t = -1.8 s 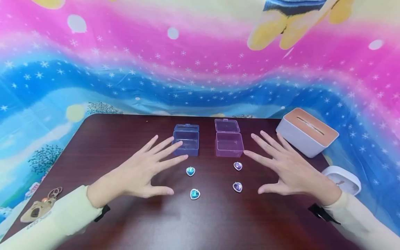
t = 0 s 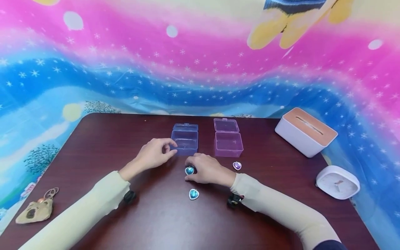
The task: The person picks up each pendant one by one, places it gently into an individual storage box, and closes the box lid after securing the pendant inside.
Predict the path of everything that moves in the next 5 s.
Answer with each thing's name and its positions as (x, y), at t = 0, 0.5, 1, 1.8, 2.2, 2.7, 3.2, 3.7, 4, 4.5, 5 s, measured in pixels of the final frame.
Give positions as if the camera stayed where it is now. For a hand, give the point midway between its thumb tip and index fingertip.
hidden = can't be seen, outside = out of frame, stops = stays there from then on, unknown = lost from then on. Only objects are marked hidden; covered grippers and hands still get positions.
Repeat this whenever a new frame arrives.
blue heart pendant: (189, 170) (189, 171) (187, 169) (188, 168) (189, 170) (187, 165) (189, 149) (189, 138) stops
right hand: (183, 174) (184, 172) (183, 170) (183, 170) (185, 171) (183, 167) (185, 151) (185, 139) (185, 139) (184, 141) (183, 142)

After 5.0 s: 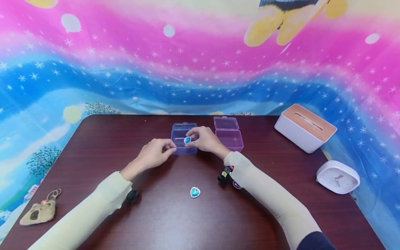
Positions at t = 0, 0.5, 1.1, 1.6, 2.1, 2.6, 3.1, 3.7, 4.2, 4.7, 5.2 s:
blue heart pendant: (195, 192) (195, 192) (195, 192) (195, 192) (195, 192) (195, 191) (194, 190) (194, 188) (194, 182) (191, 178) (190, 168)
right hand: (183, 141) (183, 141) (184, 142) (182, 141) (191, 183) (189, 193) (189, 192) (190, 192) (189, 184) (188, 178) (187, 169)

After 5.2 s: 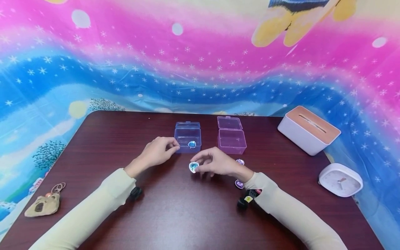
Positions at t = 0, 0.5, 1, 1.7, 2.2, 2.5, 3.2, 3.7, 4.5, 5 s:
blue heart pendant: (194, 167) (190, 147) (189, 137) (184, 138) (181, 144) stops
left hand: (176, 148) (176, 148) (176, 148) (176, 149) (175, 148) (176, 148) (177, 145) (206, 144) (223, 150) (222, 148)
right hand: (190, 167) (187, 147) (185, 136) (181, 137) (179, 137) (182, 135) (213, 140) (246, 156) (237, 164) (237, 164)

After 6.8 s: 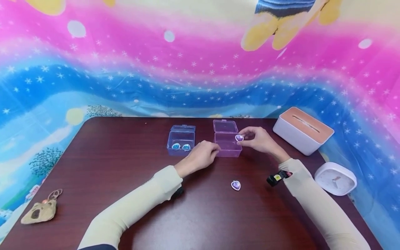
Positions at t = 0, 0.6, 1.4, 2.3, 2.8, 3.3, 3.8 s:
purple heart pendant: (239, 138) (232, 140) (231, 143) stops
right hand: (235, 140) (228, 143) (227, 143) (231, 182) (229, 186) (229, 186) (230, 180)

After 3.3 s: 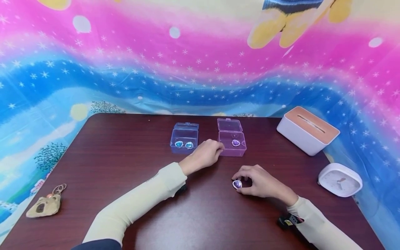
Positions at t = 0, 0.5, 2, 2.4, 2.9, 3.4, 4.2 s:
purple heart pendant: (238, 184) (238, 178) (239, 180) (241, 176) (241, 145) (235, 139) (228, 142)
right hand: (232, 185) (233, 179) (234, 181) (235, 176) (236, 147) (230, 141) (223, 144)

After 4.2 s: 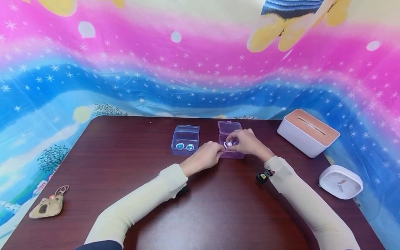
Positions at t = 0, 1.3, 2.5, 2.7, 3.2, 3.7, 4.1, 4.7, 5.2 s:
left hand: (221, 153) (225, 143) (224, 144) (224, 144) (225, 141) (224, 140) (224, 139) (170, 138) (176, 142)
right hand: (224, 146) (237, 129) (240, 127) (240, 136) (237, 145) (237, 144) (238, 144) (196, 130) (194, 129)

